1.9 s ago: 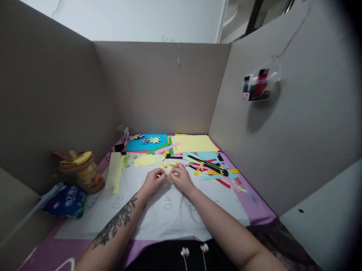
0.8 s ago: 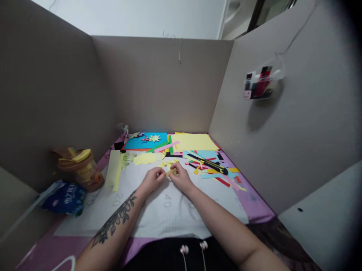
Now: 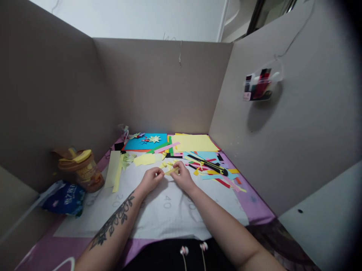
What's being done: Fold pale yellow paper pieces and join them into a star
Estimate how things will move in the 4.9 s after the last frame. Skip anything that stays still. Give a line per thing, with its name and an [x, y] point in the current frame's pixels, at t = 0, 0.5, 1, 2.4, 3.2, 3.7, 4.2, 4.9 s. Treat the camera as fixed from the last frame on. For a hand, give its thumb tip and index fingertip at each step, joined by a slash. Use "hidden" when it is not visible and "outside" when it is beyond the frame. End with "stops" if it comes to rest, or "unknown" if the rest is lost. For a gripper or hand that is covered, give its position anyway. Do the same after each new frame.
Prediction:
pale yellow folded paper star point: [170, 172] [168, 172] [169, 173] [168, 173] [168, 172] [166, 176] [163, 167] [168, 173]
left hand: [162, 173]/[163, 176] [164, 174]/[163, 177] [164, 174]/[163, 176] [166, 173]/[165, 172] [164, 174]/[162, 172] [165, 175]/[163, 175] [159, 168]/[157, 165] [164, 174]/[167, 170]
right hand: [174, 173]/[175, 167] [175, 169]/[177, 165] [178, 164]/[178, 167] [171, 174]/[172, 171] [176, 172]/[175, 174] [168, 174]/[167, 177] [176, 170]/[174, 168] [173, 172]/[168, 170]

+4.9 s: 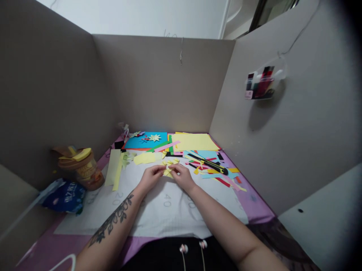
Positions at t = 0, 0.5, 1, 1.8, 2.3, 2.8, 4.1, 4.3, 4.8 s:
pale yellow folded paper star point: [168, 172] [168, 169] [168, 169] [169, 175] [170, 176] [169, 176] [169, 178] [169, 179] [168, 174]
left hand: [164, 172]/[167, 169] [166, 171]/[166, 173] [165, 171]/[164, 170] [165, 173]/[168, 173] [167, 176]/[169, 176] [166, 176]/[168, 176] [168, 178]/[169, 179] [168, 178]/[169, 179] [166, 173]/[167, 174]
right hand: [173, 171]/[168, 168] [170, 170]/[172, 167] [172, 168]/[173, 168] [173, 173]/[171, 175] [171, 176]/[170, 177] [172, 175]/[169, 176] [170, 177]/[169, 180] [170, 178]/[169, 180] [170, 174]/[169, 174]

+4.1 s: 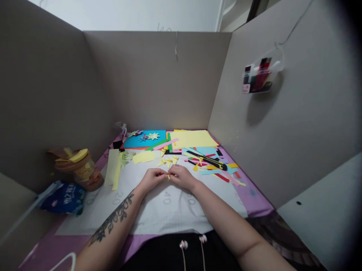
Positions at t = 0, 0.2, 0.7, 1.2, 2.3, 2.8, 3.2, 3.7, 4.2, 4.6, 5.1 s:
pale yellow folded paper star point: [169, 176] [168, 177] [167, 172] [167, 171] [168, 170] [167, 171] [166, 171] [167, 168] stops
left hand: [167, 176]/[169, 177] [167, 176]/[168, 177] [165, 171]/[166, 172] [165, 171]/[166, 171] [165, 170]/[166, 171] [165, 170]/[166, 170] [164, 170]/[165, 171] [162, 170]/[163, 168] [162, 167]/[161, 169] [166, 168]/[164, 169] [166, 170]/[164, 171]
right hand: [169, 175]/[168, 178] [169, 176]/[168, 178] [169, 172]/[167, 172] [168, 170]/[167, 172] [171, 169]/[169, 170] [169, 169]/[168, 172] [168, 169]/[169, 172] [174, 166]/[174, 165] [174, 168]/[170, 166] [166, 168]/[165, 169] [169, 167]/[171, 168]

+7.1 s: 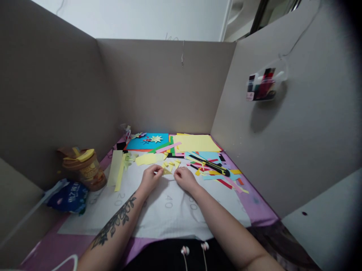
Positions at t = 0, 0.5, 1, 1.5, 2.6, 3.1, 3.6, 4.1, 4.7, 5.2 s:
pale yellow folded paper star point: [167, 171] [169, 172] [170, 176] [169, 175] [169, 176] [166, 173] [168, 176] [173, 166] [155, 167] [157, 167]
left hand: [162, 170]/[163, 172] [166, 172]/[167, 173] [168, 175]/[168, 177] [166, 174]/[169, 175] [166, 176]/[168, 178] [161, 172]/[162, 174] [162, 167]/[162, 173] [165, 174]/[165, 169] [146, 171]/[152, 169] [155, 173]/[158, 175]
right hand: [176, 174]/[176, 177] [172, 171]/[170, 173] [172, 172]/[170, 175] [171, 173]/[168, 174] [171, 175]/[170, 176] [177, 170]/[176, 172] [171, 174]/[171, 169] [179, 166]/[181, 164] [161, 163]/[158, 161] [170, 160]/[165, 160]

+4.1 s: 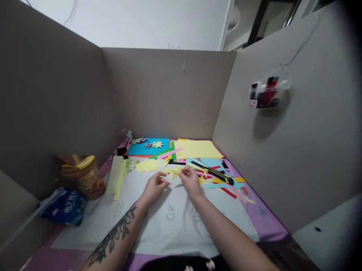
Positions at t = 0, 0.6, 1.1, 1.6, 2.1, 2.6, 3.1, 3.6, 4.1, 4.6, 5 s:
pale yellow folded paper star point: [175, 173] [155, 174] stops
small pale yellow paper piece: [149, 165] [149, 165] [149, 165] [149, 165] [149, 165] [150, 164] [145, 167] [171, 175] [171, 178] [171, 178] [169, 180]
left hand: [167, 182]/[166, 177] [147, 178]/[153, 176] [156, 181]/[159, 183] [139, 173]/[144, 168] [144, 170]/[143, 166] [144, 168]/[143, 165] [145, 163]/[145, 159] [168, 180]/[165, 176] [169, 180]/[169, 177] [172, 183]/[171, 174] [173, 185]/[171, 183]
right hand: [181, 173]/[183, 171] [162, 170]/[159, 168] [171, 167]/[166, 167] [192, 170]/[185, 171] [191, 172]/[184, 173] [187, 175]/[180, 176] [186, 176]/[180, 177] [180, 179]/[175, 178] [177, 180]/[178, 182] stops

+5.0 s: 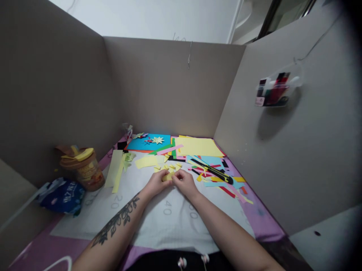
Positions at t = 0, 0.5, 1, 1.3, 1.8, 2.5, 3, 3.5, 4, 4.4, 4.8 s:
left hand: [171, 181]/[169, 179] [171, 180]/[169, 180] [170, 180]/[169, 180] [170, 180]/[170, 180] [169, 177]/[168, 173] [168, 174]/[167, 172] [168, 180]/[169, 179] [168, 179]/[167, 177] [169, 179]/[169, 179] [170, 181]/[170, 179] [170, 179]/[169, 176]

